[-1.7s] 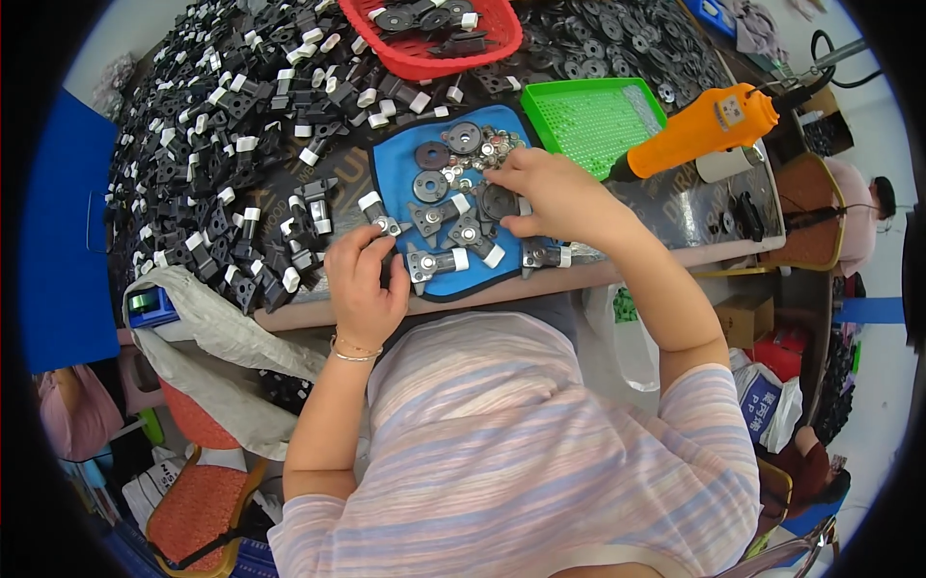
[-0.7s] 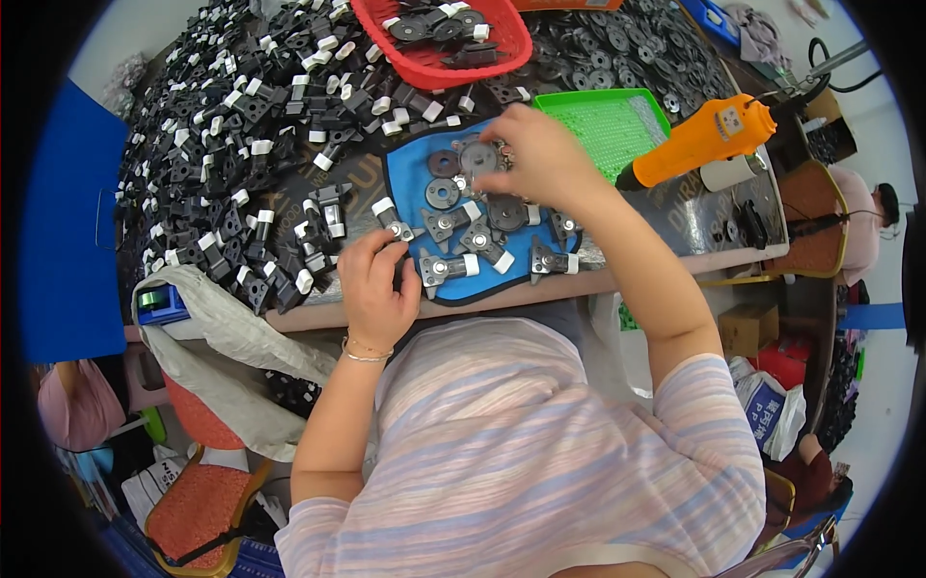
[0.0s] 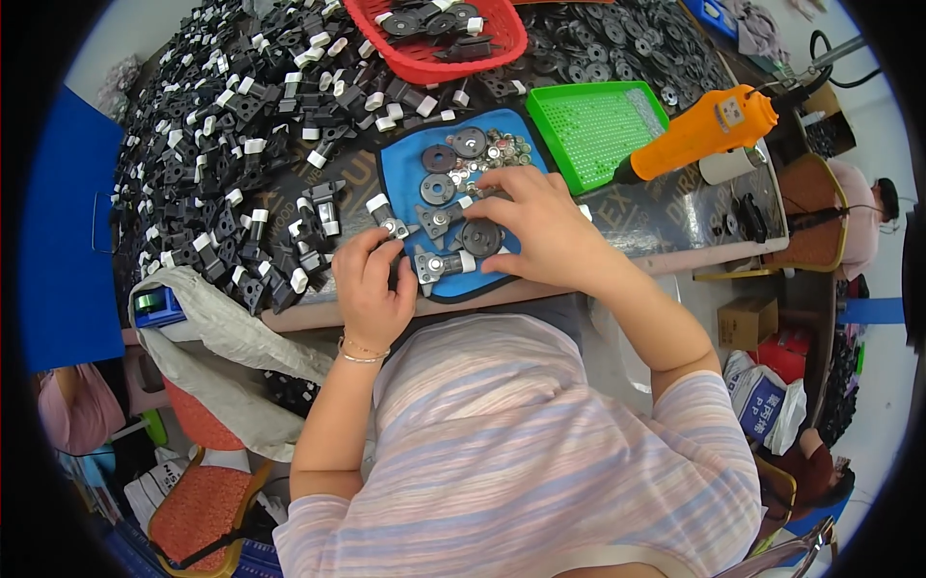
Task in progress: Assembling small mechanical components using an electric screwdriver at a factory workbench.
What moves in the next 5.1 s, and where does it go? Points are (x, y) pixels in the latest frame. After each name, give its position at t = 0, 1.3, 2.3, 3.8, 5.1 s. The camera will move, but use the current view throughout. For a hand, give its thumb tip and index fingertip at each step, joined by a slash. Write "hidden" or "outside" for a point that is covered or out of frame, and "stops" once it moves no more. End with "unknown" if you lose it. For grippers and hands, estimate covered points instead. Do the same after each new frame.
left hand: (401, 261)/(398, 243) (386, 260)/(388, 244) (494, 235)/(495, 192) (494, 235)/(496, 199) (493, 238)/(504, 198)
right hand: (489, 265)/(482, 213) (523, 262)/(525, 214) (638, 114)/(661, 95) (595, 156)/(612, 120) (643, 117)/(649, 100)

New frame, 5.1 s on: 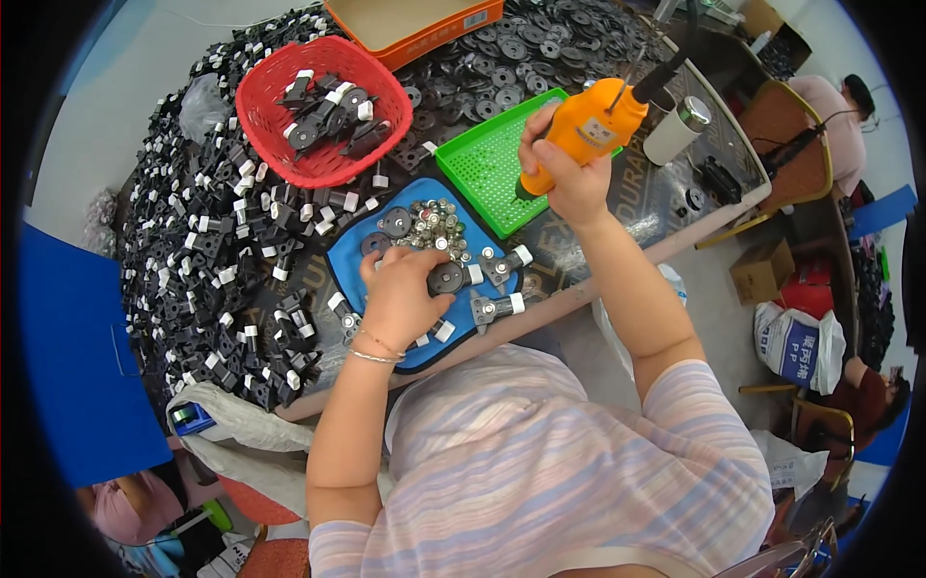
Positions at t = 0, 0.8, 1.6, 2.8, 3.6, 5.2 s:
orange electric screwdriver: (584, 131) (605, 139) (464, 200) (585, 146) (523, 227) (615, 152)
right hand: (533, 149)/(537, 126) (559, 157)/(547, 133) (418, 265)/(415, 238) (530, 168)/(533, 148) (452, 286)/(446, 245) (576, 174)/(569, 134)

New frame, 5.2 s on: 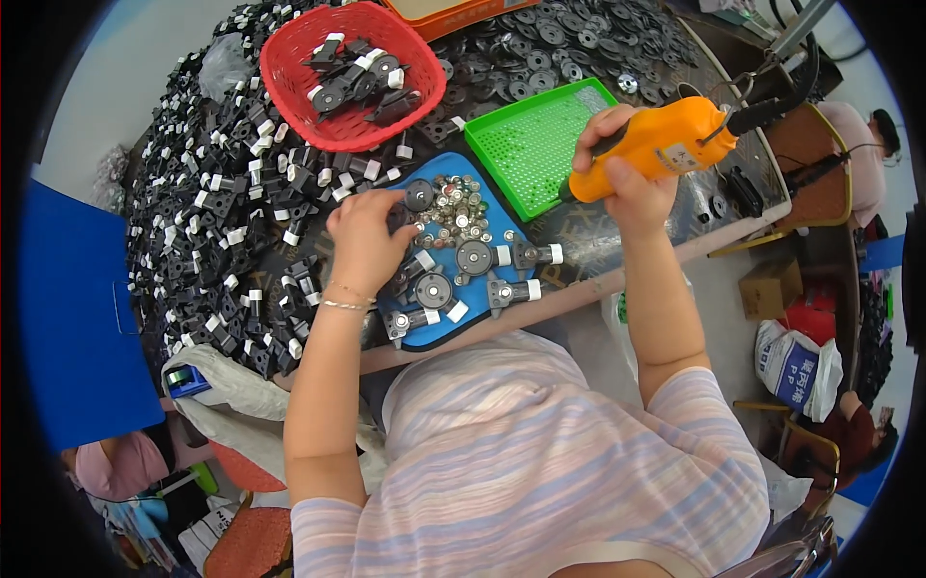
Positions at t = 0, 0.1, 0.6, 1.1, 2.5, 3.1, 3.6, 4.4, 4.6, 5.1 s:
orange electric screwdriver: (654, 147) (655, 144) (683, 158) (685, 159) (616, 128) (676, 140) (650, 195) (693, 147) (639, 133) (624, 131)
dark gray plastic disc: (418, 195) (417, 196) (454, 204) (535, 254) stops
left hand: (413, 233)/(403, 195) (421, 221)/(408, 186) (465, 226)/(441, 200) (541, 278)/(514, 236) (523, 278)/(526, 241) stops
right hand: (613, 165)/(609, 124) (612, 162)/(609, 121) (634, 160)/(645, 125) (634, 163)/(643, 127) (562, 130)/(576, 108) (604, 150)/(609, 118) (575, 221)/(584, 190) (630, 171)/(625, 131) (584, 147)/(592, 119) (575, 142)/(581, 119)

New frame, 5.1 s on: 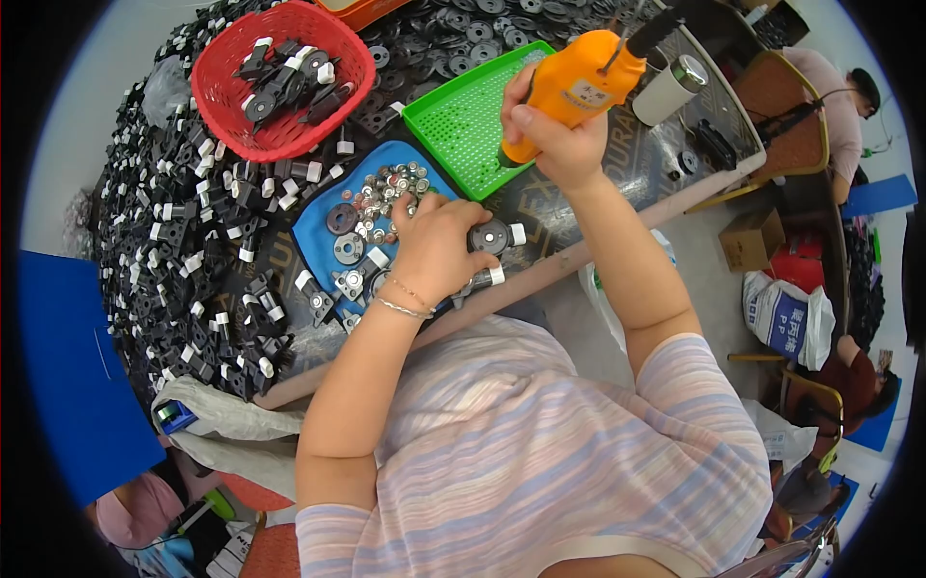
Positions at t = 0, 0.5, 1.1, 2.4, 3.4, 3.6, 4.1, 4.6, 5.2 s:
orange electric screwdriver: (570, 91) (599, 141) (542, 154) (642, 113) (573, 177) (569, 181) (635, 161) (671, 187) (682, 215)
left hand: (487, 263)/(483, 222) (486, 262)/(483, 222) (487, 257)/(485, 217) (487, 264)/(483, 224) (487, 262)/(491, 219) (485, 260)/(490, 218) (493, 263)/(490, 218) (475, 244)/(470, 236) (480, 252)/(470, 243)
right hand: (515, 111)/(520, 85) (518, 193)/(515, 154) (482, 223)/(478, 187) (562, 143)/(560, 107) (496, 222)/(500, 188) (491, 229)/(495, 198) (550, 210)/(547, 162) (587, 222)/(583, 169) (616, 253)/(603, 192)

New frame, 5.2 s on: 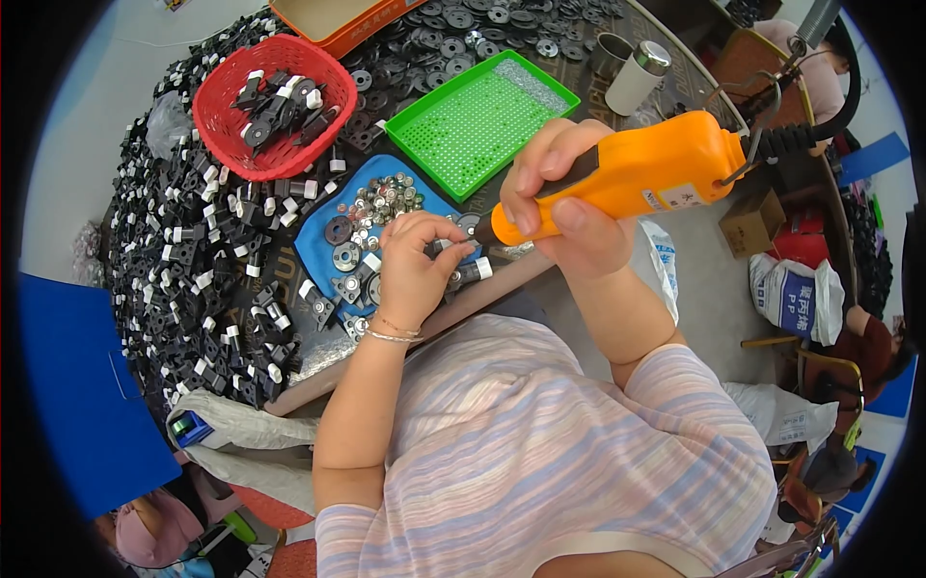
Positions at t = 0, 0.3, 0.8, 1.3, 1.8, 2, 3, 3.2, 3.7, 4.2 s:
orange electric screwdriver: (625, 173) (579, 161) (518, 166) (582, 88) (523, 91) (520, 89) (574, 136) (567, 146) (572, 155) (572, 161)
dark purplish-gray plastic disc: (339, 230) (339, 230) (339, 230) (339, 230) (339, 230) (339, 230) (339, 230) (339, 230) (339, 224) (332, 249)
left hand: (469, 250)/(458, 242) (478, 257)/(468, 220) (477, 238)/(468, 202) (479, 259)/(473, 221) (486, 254)/(471, 217) (485, 254)/(472, 217) (385, 276)/(379, 243) (331, 263)/(328, 240) (356, 235)/(338, 214) (322, 245)/(324, 229)
right hand: (565, 216)/(549, 165) (503, 205)/(505, 166) (450, 221)/(453, 186) (499, 148)/(488, 113) (469, 119)/(475, 89) (464, 120)/(471, 90) (495, 185)/(492, 146) (496, 195)/(493, 157) (521, 192)/(514, 153) (529, 195)/(515, 153)

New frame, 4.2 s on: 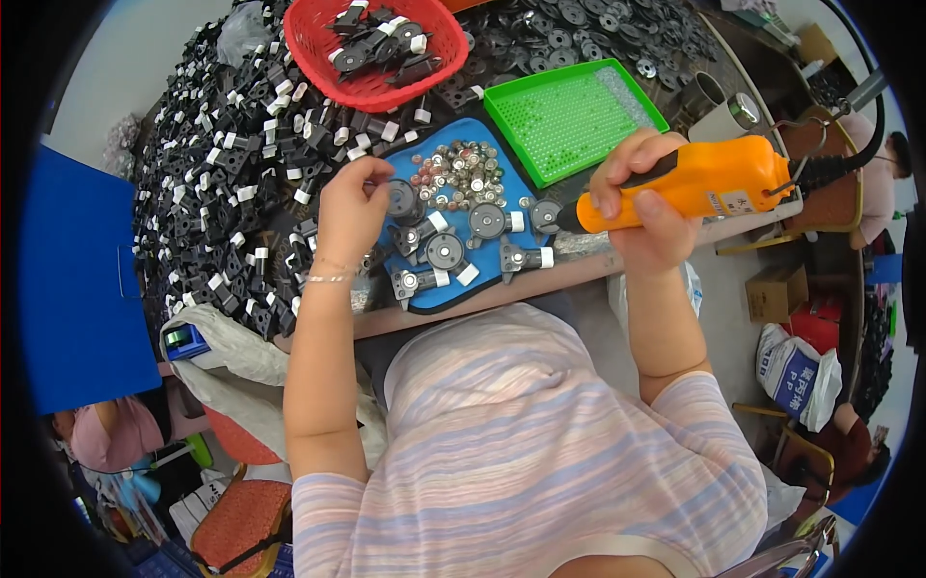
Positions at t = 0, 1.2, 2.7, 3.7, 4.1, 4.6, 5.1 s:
orange electric screwdriver: (686, 184) (478, 176) (627, 88) (636, 120) (492, 170) (603, 118) (629, 101)
left hand: (384, 190)/(391, 175) (463, 268)/(444, 226) (463, 279)/(450, 236) (472, 276)/(454, 233) (472, 264)/(453, 224) (474, 273)/(454, 234) (468, 279)/(449, 237)
right hand: (641, 201)/(635, 159) (411, 236)/(409, 199) (570, 85)/(581, 68) (559, 152)/(551, 116) (418, 235)/(419, 202) (506, 182)/(500, 136) (571, 109)/(583, 85)

